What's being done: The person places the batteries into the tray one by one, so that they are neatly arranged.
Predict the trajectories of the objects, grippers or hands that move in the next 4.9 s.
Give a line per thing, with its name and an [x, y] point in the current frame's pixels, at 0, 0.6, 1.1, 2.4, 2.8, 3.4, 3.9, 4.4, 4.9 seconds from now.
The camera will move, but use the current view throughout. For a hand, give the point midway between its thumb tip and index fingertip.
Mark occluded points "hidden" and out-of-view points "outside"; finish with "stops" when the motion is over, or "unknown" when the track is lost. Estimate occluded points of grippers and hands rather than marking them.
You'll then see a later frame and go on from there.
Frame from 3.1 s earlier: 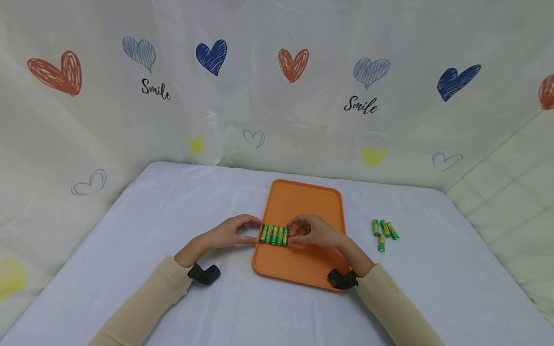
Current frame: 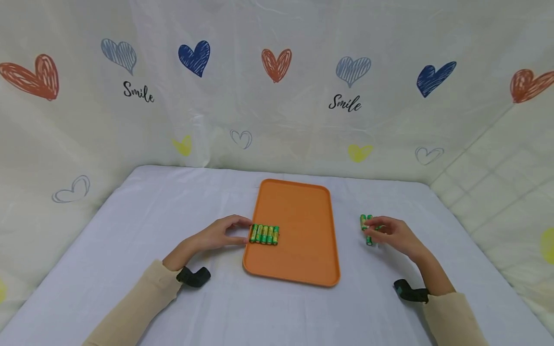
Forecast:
green and yellow battery: [369, 238] [369, 236] [370, 237] [366, 233] [355, 233] [334, 232] [318, 230] [305, 226] [294, 226]
right hand: [374, 230] [377, 235] [378, 237] [374, 236] [363, 236] [342, 235] [325, 232] [313, 228] [301, 227]

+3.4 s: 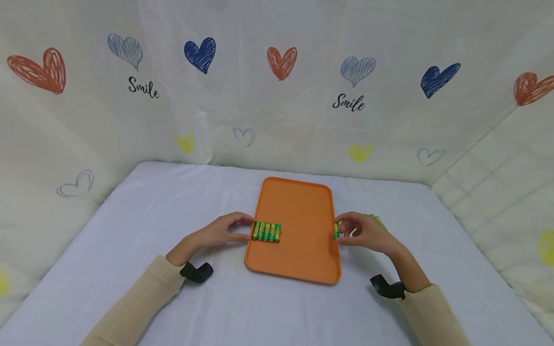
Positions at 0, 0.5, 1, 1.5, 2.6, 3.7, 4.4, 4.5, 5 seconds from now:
green and yellow battery: [337, 231] [320, 228] [308, 224] [296, 223] [284, 232] stops
right hand: [344, 233] [327, 230] [315, 226] [304, 225] [290, 234] [295, 229] [306, 224] [309, 223] [331, 219]

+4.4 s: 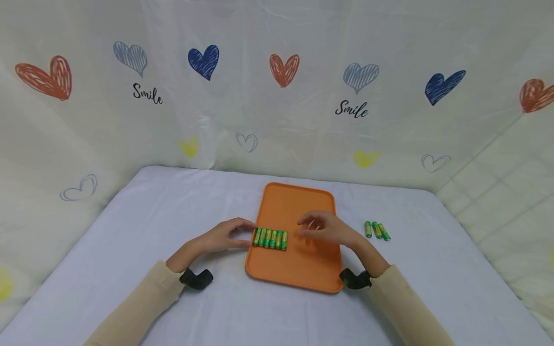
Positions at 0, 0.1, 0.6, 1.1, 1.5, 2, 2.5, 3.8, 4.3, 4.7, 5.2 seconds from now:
right hand: [308, 231] [310, 230] [332, 226] [361, 223] [379, 228] [393, 232] [392, 232] [396, 235] [398, 235] [396, 236] [387, 235]

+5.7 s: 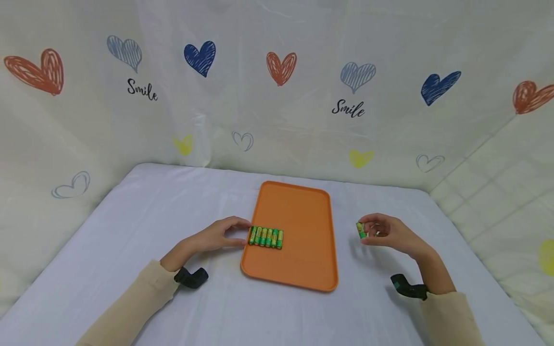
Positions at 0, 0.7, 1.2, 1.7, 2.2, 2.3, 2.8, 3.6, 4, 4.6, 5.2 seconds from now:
green and yellow battery: [361, 231] [343, 224] [330, 220] [310, 218] [295, 226] [293, 227] [288, 235] [286, 239] stops
right hand: [370, 233] [352, 227] [339, 222] [319, 221] [302, 228] [301, 229] [295, 237] [295, 234] [304, 228] [322, 222] [347, 222]

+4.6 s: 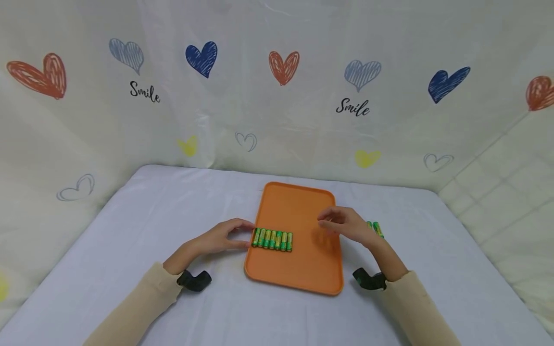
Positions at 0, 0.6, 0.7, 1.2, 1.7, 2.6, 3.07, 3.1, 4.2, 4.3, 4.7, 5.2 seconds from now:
green and yellow battery: [378, 230] [378, 230] [378, 230] [378, 230] [378, 230] [376, 229] [377, 232] [377, 232] [374, 231] [371, 232] [360, 232] [344, 234]
right hand: [327, 223] [352, 224] [355, 223] [371, 221] [380, 223] [383, 230] [383, 235] [383, 235] [381, 233] [378, 233] [366, 234] [352, 236]

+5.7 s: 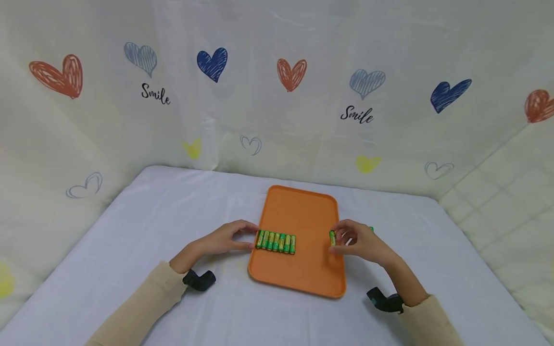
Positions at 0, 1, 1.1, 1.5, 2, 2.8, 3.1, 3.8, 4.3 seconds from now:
green and yellow battery: [333, 238] [308, 238] [306, 238] [306, 237] [301, 241] [298, 245] stops
right hand: [339, 242] [314, 241] [313, 241] [311, 240] [307, 243] [307, 246] [312, 238] [332, 230] [349, 227]

